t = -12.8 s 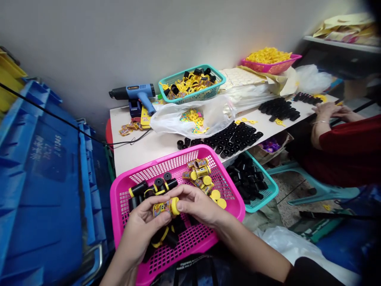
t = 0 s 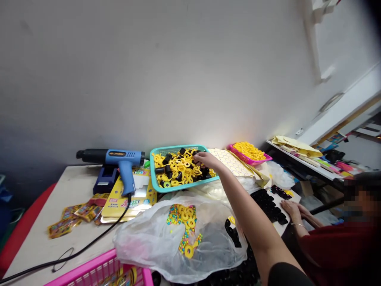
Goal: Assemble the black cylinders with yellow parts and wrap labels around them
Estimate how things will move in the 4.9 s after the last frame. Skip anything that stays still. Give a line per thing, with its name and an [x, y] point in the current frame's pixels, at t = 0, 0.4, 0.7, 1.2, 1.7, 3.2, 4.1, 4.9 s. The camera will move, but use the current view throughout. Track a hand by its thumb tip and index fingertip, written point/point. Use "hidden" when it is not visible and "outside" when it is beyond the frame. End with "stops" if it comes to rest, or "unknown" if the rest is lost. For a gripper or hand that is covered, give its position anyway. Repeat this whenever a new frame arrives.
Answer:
right hand: [194, 156]/[193, 159] outside outside unknown

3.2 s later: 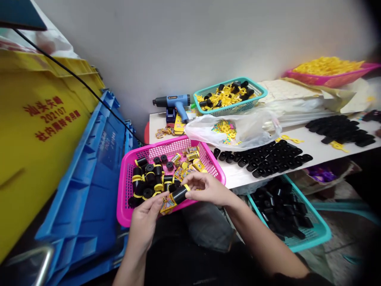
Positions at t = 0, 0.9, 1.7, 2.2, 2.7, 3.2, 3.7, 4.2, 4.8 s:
black cylinder with yellow cap: [180, 194] [180, 205] hidden hidden hidden hidden hidden hidden hidden
printed yellow label sleeve: hidden hidden hidden hidden [182, 175] [177, 206] [164, 203] [148, 198] [165, 192]
left hand: [161, 198]/[165, 194] [183, 209]/[181, 198] [148, 197]/[152, 194] [152, 198]/[156, 196] [180, 182]/[174, 170] [181, 204]/[172, 178] [168, 200]/[158, 187] [149, 198]/[143, 195] [158, 192]/[159, 188]
right hand: [185, 198]/[184, 187] [184, 203]/[178, 195] [185, 171]/[189, 170] [179, 167]/[181, 169] [187, 167]/[191, 172] [178, 203]/[176, 184] [167, 175]/[165, 173] [165, 165]/[161, 166] [187, 182]/[183, 173]

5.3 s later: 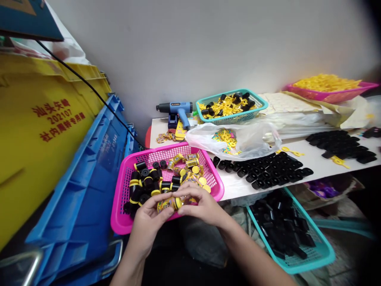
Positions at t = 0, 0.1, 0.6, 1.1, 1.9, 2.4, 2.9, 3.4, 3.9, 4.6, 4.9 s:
printed yellow label sleeve: [166, 205] [169, 207] [159, 208] hidden hidden hidden hidden hidden hidden hidden hidden
printed yellow label sleeve: hidden hidden hidden hidden [166, 195] [149, 200] [155, 201] [161, 204] [159, 207] hidden hidden
black cylinder with yellow cap: hidden hidden hidden hidden hidden [168, 194] [171, 188] [172, 200] [168, 205] hidden hidden
left hand: [173, 205]/[170, 195] [177, 208]/[173, 198] [167, 204]/[158, 188] [146, 198]/[149, 191] [170, 199]/[158, 185] [145, 196]/[142, 192] [147, 199]/[149, 197] [162, 204]/[162, 196] [169, 208]/[165, 199] [146, 198]/[151, 192] [173, 194]/[176, 189]
right hand: [179, 209]/[174, 195] [181, 201]/[173, 192] [166, 212]/[162, 191] [181, 194]/[182, 185] [167, 200]/[165, 191] [172, 199]/[168, 190] [174, 191]/[176, 177] [169, 212]/[172, 195] [171, 205]/[164, 191] [197, 170]/[192, 168] [196, 170]/[193, 163]

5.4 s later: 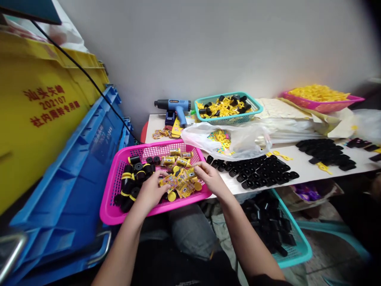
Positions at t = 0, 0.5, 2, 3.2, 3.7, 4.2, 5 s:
printed yellow label sleeve: [167, 183] [163, 183] [147, 185] [159, 189] [159, 189] [157, 198] hidden
black cylinder with yellow cap: hidden hidden [162, 171] [173, 187] [168, 188] [166, 196] hidden
left hand: [169, 185]/[168, 181] [168, 187]/[164, 179] [143, 186]/[140, 180] [155, 185]/[156, 182] [163, 192]/[161, 183] [167, 201]/[164, 191] [133, 186]/[136, 178]
right hand: [194, 166]/[192, 168] [167, 185]/[163, 178] [163, 175]/[161, 167] [174, 193]/[175, 183] [166, 196]/[168, 184] [168, 193]/[164, 188] [166, 183]/[171, 179]

